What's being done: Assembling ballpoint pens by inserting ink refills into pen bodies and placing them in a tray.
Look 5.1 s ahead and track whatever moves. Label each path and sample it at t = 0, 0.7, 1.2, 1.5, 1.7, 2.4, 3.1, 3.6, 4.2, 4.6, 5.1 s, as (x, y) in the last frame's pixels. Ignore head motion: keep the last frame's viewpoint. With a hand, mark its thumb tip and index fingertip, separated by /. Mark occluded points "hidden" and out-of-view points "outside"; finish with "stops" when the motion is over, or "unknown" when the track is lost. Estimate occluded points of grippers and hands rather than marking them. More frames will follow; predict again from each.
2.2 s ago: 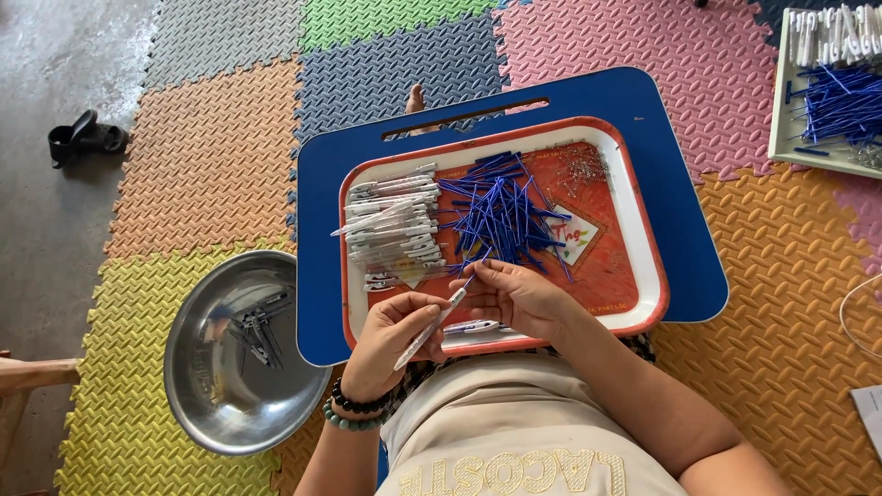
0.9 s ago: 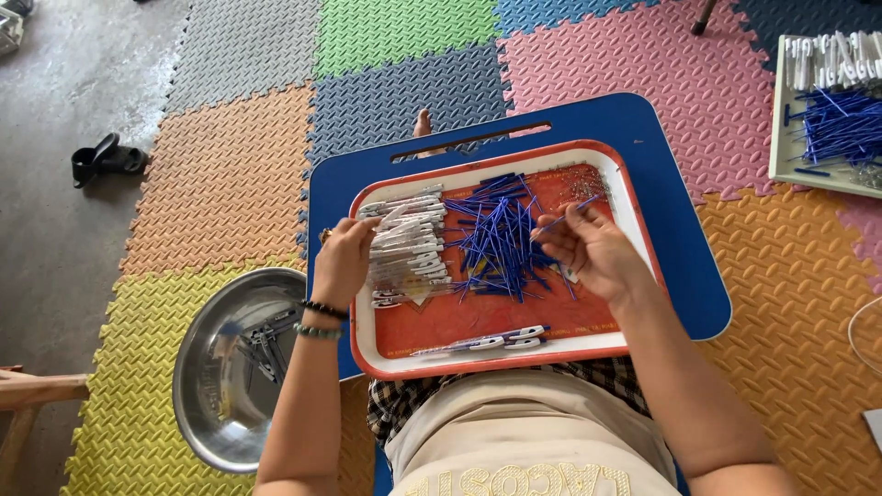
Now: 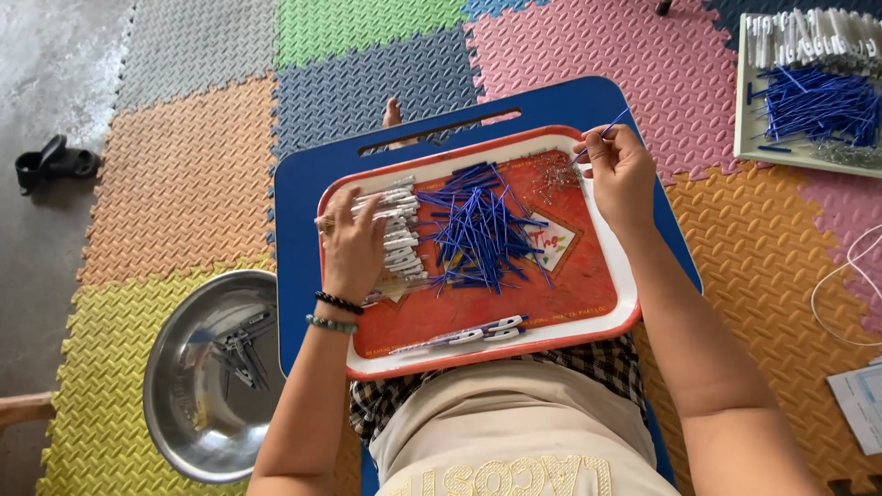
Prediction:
white and clear pen body: (438, 342) (438, 342) (438, 342) (448, 340) (445, 340) (443, 346) (430, 307) (437, 312) stops
thin blue ink refill: (601, 135) (561, 195) (550, 226) (551, 239) (550, 242) (549, 245) (505, 281) (501, 305) stops
left hand: (382, 217)/(381, 199) (456, 340)/(457, 327) (447, 335)/(450, 332) (443, 348)/(449, 334) (439, 348)/(442, 336) (444, 356)/(444, 340) (435, 307)/(434, 274) (444, 312)/(442, 276) (434, 298)/(440, 275) (434, 301)/(438, 277) (438, 305)/(435, 274)
right hand: (591, 135)/(585, 140) (559, 198)/(546, 210) (520, 242)/(521, 238) (518, 255)/(519, 247) (514, 261)/(517, 252) (514, 261)/(517, 253) (466, 296)/(474, 283) (453, 310)/(462, 303) stops

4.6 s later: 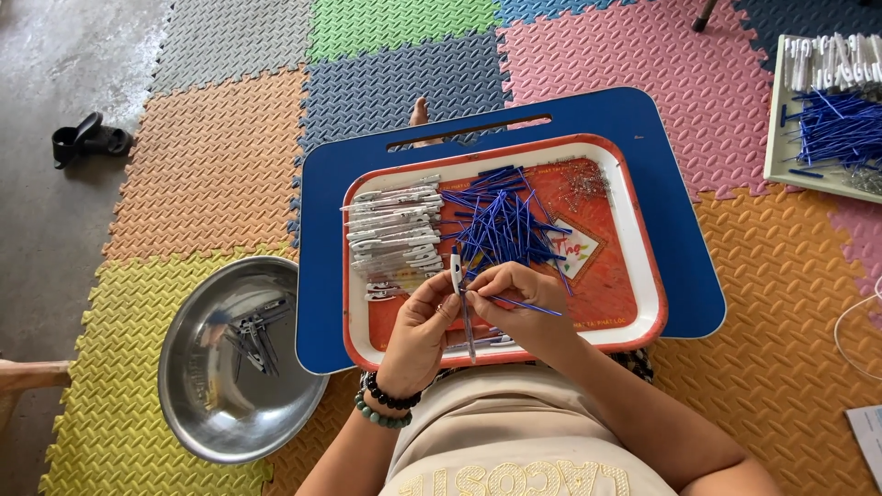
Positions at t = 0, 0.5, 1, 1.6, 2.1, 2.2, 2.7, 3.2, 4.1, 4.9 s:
white and clear pen body: (462, 300) (463, 303) (455, 299) (466, 316) (455, 335) (455, 335) (447, 337) (421, 333) (397, 224) hidden
thin blue ink refill: (520, 304) (518, 306) (526, 275) (510, 258) (498, 246) (497, 250) (464, 272) hidden hidden hidden
thin blue ink refill: hidden hidden hidden hidden hidden hidden hidden (475, 272) (613, 139) (518, 275)
left hand: (452, 295)/(457, 272) (456, 300)/(455, 269) (448, 290)/(449, 264) (462, 309)/(466, 280) (452, 329)/(462, 304) (453, 329)/(463, 305) (443, 323)/(452, 284) (426, 310)/(442, 292) (391, 236)/(394, 224) (476, 318)/(486, 311)
right hand: (471, 301)/(481, 299) (469, 299)/(479, 299) (472, 278)/(483, 274) (473, 256)/(479, 266) (525, 204)/(519, 213) (525, 206)/(520, 215) (504, 223)/(510, 216) (480, 261)/(474, 268) (601, 142)/(602, 153) (507, 263)/(507, 272)

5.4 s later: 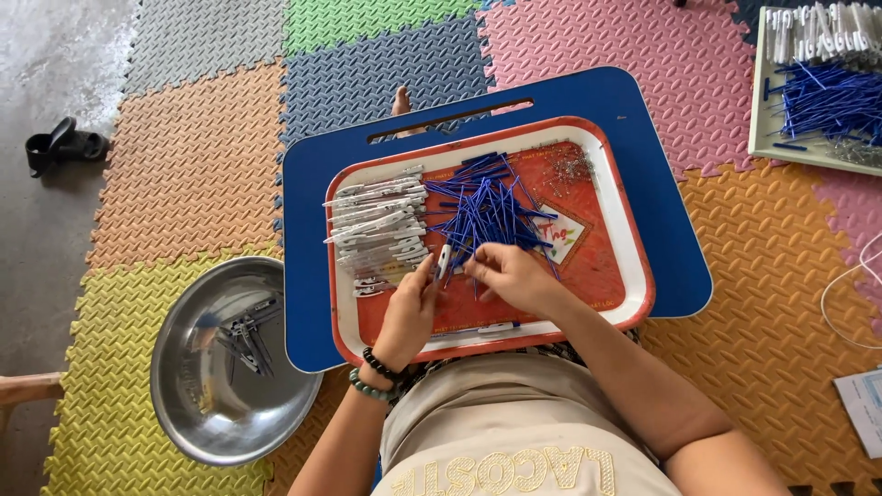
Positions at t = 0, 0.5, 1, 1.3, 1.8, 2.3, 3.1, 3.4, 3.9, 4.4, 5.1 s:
white and clear pen body: (440, 276) (439, 287) (453, 298) (454, 299) (457, 298) (461, 298) (463, 308) (467, 311) (464, 310) (447, 315) (367, 183)
thin blue ink refill: (475, 277) (482, 256) (499, 276) (501, 299) (499, 301) (493, 312) (496, 252) (497, 231) (478, 250) hidden hidden
thin blue ink refill: hidden hidden hidden hidden hidden hidden hidden hidden hidden (493, 246) (607, 137)
left hand: (437, 289)/(436, 257) (438, 285)/(441, 262) (452, 297)/(457, 273) (450, 296)/(457, 272) (451, 297)/(456, 271) (453, 297)/(455, 273) (457, 303)/(464, 281) (464, 306)/(473, 284) (459, 302)/(467, 282) (446, 298)/(452, 281) (360, 191)/(366, 185)
right hand: (467, 264)/(467, 271) (483, 235)/(476, 249) (460, 287)/(470, 282) (457, 294)/(465, 291) (457, 298)/(466, 293) (461, 295)/(474, 300) (464, 251)/(475, 261) (515, 189)/(504, 198) (486, 219)/(484, 222) (499, 226)/(488, 237) (598, 138)/(590, 138)

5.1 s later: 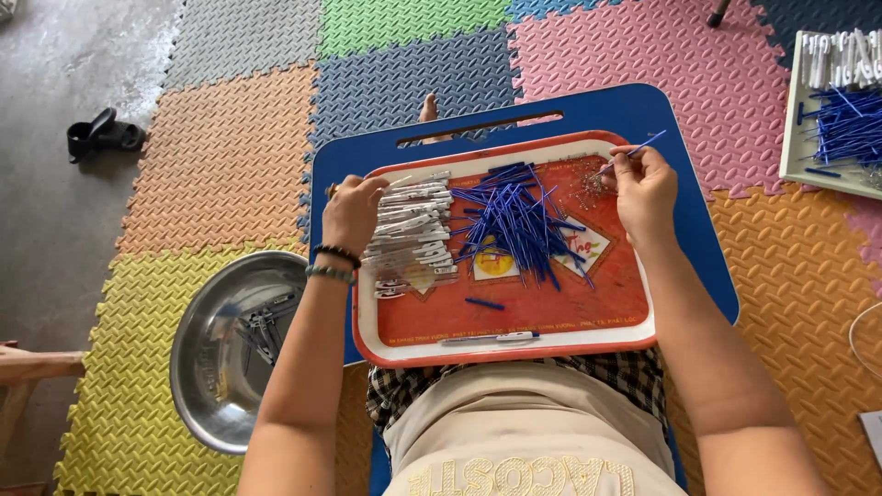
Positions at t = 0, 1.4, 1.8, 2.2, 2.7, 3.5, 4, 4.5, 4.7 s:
white and clear pen body: (491, 338) (491, 338) (509, 350) (476, 307) (479, 309) (479, 309) (484, 312) (488, 315) (488, 319)
thin blue ink refill: (633, 152) (603, 213) (582, 238) (541, 262) (523, 299) (524, 312) hidden hidden hidden
short dark blue pen plunger: (532, 335) (532, 335) (535, 345) (468, 255) (472, 260) (473, 257) (483, 262) (495, 266) hidden
left hand: (381, 191)/(387, 186) (447, 263)/(451, 251) (499, 346)/(497, 337) (469, 301)/(470, 276) (471, 306)/(469, 280) (468, 303)/(465, 278) (476, 307)/(477, 282) (480, 311)/(484, 285) (479, 312)/(484, 288)
right hand: (623, 152)/(615, 152) (590, 229)/(587, 246) (576, 246)/(564, 264) (506, 282)/(511, 273) (476, 303)/(486, 296) (482, 301)/(487, 299) (493, 250)/(493, 247) (489, 255)/(488, 262) (489, 263)/(494, 267)

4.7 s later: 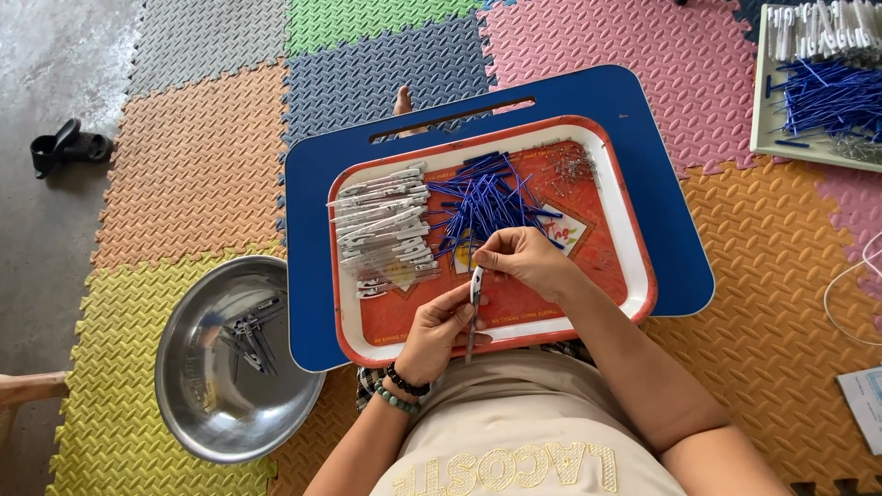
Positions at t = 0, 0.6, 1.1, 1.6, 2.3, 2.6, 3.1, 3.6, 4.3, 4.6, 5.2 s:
white and clear pen body: (473, 311) (471, 309) (471, 310) (464, 313) (430, 330) (444, 321) (422, 305) (399, 291) stops
thin blue ink refill: hidden hidden hidden hidden (486, 257) (520, 225) (608, 142) (610, 185) (562, 257) (567, 274) (577, 281)
stainless steel bowl: (243, 358) (243, 358) (243, 358) (243, 358) (243, 358) (243, 358) (243, 358) (243, 358) (237, 333) (247, 383) (268, 435)
bunch of white and blue pens: (252, 335) (252, 335) (252, 335) (252, 335) (252, 335) (252, 335) (252, 335) (252, 335) (252, 335) (252, 335) (286, 404)
left hand: (467, 307)/(470, 282) (466, 303)/(470, 279) (466, 303)/(471, 279) (461, 299)/(458, 267) (433, 306)/(448, 301) (443, 313)/(427, 259) (416, 302)/(423, 300) (351, 284)/(346, 270) (344, 353)/(340, 351) (321, 440)/(322, 430) (354, 398)/(319, 399)
right hand: (473, 257)/(478, 261) (487, 235)/(478, 215) (479, 245)/(477, 235) (492, 218)/(492, 196) (491, 252)/(478, 254) (522, 223)/(513, 224) (597, 138)/(597, 151) (612, 199)/(605, 192) (555, 276)/(558, 258) (562, 289)/(568, 276) (574, 291)/(579, 278)

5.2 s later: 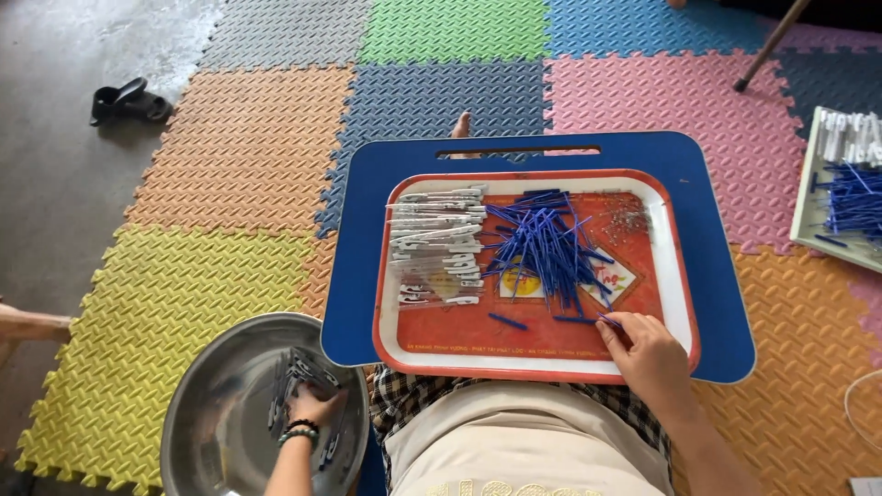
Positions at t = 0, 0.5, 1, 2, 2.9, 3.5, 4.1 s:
thin blue ink refill: (608, 320) (607, 321) (605, 318) (614, 311) (607, 310) (592, 308) (613, 317)
bunch of white and blue pens: (299, 383) (305, 387) (304, 373) (286, 374) (309, 360) (290, 368) (223, 394)
left hand: (350, 393)/(314, 387) (358, 400)/(349, 416) (316, 370)/(302, 359) (316, 371)/(277, 345) (343, 362)/(279, 379) (324, 378)/(301, 385) (241, 393)/(230, 393)
right hand: (603, 329)/(609, 317) (602, 331)/(607, 321) (602, 329)/(607, 319) (607, 319)/(614, 309) (600, 318)/(609, 309) (585, 317)/(594, 309) (603, 323)/(613, 319)

